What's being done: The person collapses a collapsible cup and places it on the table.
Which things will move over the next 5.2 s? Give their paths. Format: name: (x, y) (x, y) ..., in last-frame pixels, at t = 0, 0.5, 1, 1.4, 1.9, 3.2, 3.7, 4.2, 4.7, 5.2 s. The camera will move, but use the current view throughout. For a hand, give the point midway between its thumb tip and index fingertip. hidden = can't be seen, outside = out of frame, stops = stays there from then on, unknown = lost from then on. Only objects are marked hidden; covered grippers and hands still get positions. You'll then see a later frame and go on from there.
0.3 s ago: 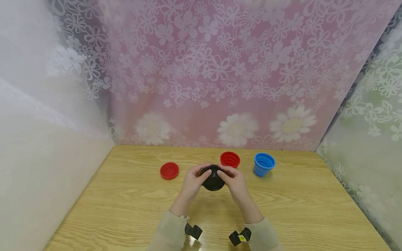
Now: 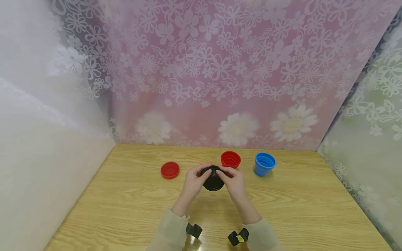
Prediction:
left hand: (216, 168) (215, 167) (214, 167) (212, 166) (209, 170) (207, 169) stops

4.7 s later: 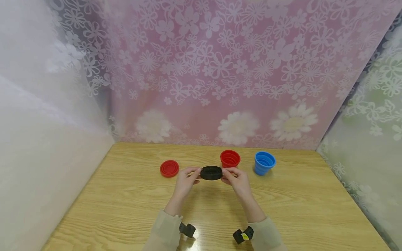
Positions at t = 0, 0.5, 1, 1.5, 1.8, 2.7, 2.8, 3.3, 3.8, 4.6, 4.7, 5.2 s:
black collapsible cup: (211, 173) (211, 173) (210, 173) (210, 173) (209, 172) (196, 166) stops
left hand: (205, 170) (206, 171) (204, 169) (204, 170) (204, 170) (193, 165) (192, 164) (191, 165) (192, 162) (216, 161) (218, 162) (225, 160)
right hand: (226, 170) (226, 171) (226, 170) (225, 169) (223, 170) (209, 165) (207, 166) (206, 168) (209, 168) (235, 172) (237, 171) (241, 161)

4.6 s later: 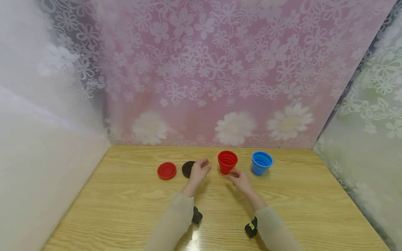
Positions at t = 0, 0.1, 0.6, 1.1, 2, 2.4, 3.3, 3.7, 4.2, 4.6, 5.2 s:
red collapsible cup: (227, 162) (227, 162) (227, 162) (227, 163) (218, 169) (213, 174) (209, 182) (209, 184) stops
left hand: (213, 162) (215, 162) (222, 161) (224, 162) (212, 164) (206, 166) (205, 171) stops
right hand: (232, 173) (235, 171) (238, 162) (236, 162) (229, 165) (224, 168) (221, 173) stops

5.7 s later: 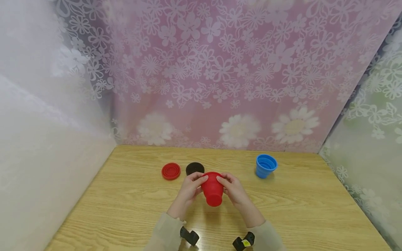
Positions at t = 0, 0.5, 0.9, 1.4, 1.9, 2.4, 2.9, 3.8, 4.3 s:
red collapsible cup: (213, 188) (212, 191) (213, 190) (213, 191) (214, 192) (213, 193) (213, 190) (215, 179) (214, 179)

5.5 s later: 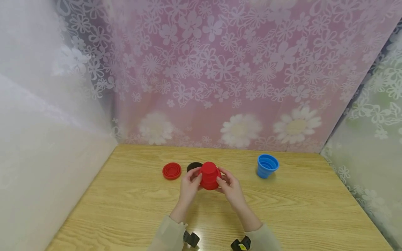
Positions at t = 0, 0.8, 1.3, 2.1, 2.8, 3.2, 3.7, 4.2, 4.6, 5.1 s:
red collapsible cup: (210, 176) (212, 181) (213, 184) (213, 179) (210, 178) (214, 183) (213, 188) (213, 191) stops
left hand: (207, 171) (209, 174) (209, 179) (209, 171) (206, 173) (210, 177) (212, 176) (216, 177) stops

